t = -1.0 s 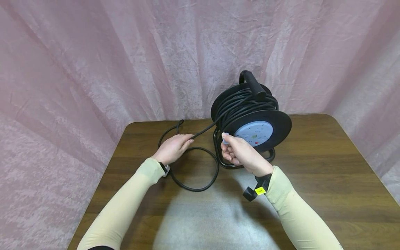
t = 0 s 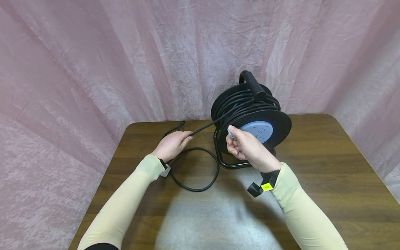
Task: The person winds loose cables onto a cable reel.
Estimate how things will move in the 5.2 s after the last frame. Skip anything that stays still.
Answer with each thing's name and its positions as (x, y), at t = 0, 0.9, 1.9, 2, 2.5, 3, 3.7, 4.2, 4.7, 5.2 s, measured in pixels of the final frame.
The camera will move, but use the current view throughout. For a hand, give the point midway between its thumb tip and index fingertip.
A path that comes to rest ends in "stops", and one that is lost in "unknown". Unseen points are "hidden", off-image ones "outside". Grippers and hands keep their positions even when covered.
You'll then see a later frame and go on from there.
left hand: (191, 136) (189, 136) (188, 132) (188, 131) (188, 133) (190, 135) (189, 134) (185, 132) stops
right hand: (227, 136) (231, 134) (240, 129) (241, 129) (248, 127) (254, 125) (261, 124) (265, 125) (270, 125) (275, 127)

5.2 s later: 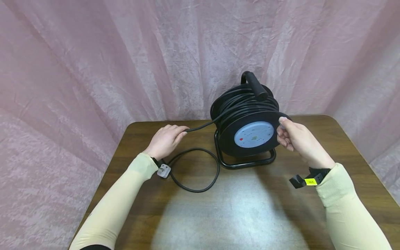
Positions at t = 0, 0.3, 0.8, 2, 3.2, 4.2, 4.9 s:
black cable with white plug: (193, 149) (193, 149) (193, 149) (193, 150) (193, 158) (193, 163) (193, 159)
left hand: (186, 131) (184, 131) (181, 133) (183, 134) (185, 134) (188, 140) (188, 146)
right hand: (277, 128) (278, 129) (280, 131) (281, 137) (276, 146) (266, 154) (257, 158)

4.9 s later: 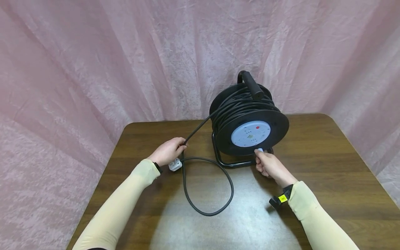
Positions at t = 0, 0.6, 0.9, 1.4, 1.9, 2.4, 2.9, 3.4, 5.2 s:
black cable with white plug: (191, 159) (191, 157) (191, 157) (193, 156) (193, 155) (192, 152) (192, 151) (193, 151) hidden
right hand: (254, 158) (250, 159) (246, 159) (242, 160) (238, 161) (233, 161) (229, 161) (226, 160) unknown

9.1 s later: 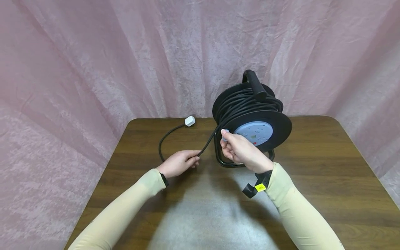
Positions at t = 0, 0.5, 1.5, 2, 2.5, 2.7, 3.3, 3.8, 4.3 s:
black cable with white plug: (183, 159) (184, 157) (185, 157) (186, 157) (186, 155) (187, 156) (188, 154) (190, 152) (190, 150)
left hand: (199, 155) (198, 154) (197, 157) (195, 156) (194, 155) (193, 155) stops
right hand: (220, 140) (223, 137) (232, 132) (241, 128) (249, 126) (252, 126) (258, 125) (265, 125) (271, 127)

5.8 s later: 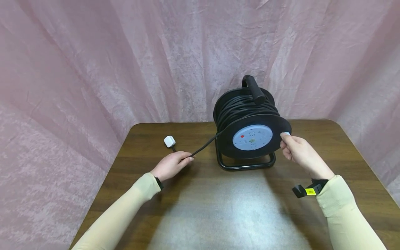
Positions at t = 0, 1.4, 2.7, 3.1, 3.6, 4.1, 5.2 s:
black cable with white plug: (193, 155) (194, 154) (195, 150) (196, 148) (196, 148) (198, 147) (200, 146)
right hand: (279, 141) (274, 151) (264, 157) (259, 159) (254, 162) (250, 163) (240, 165)

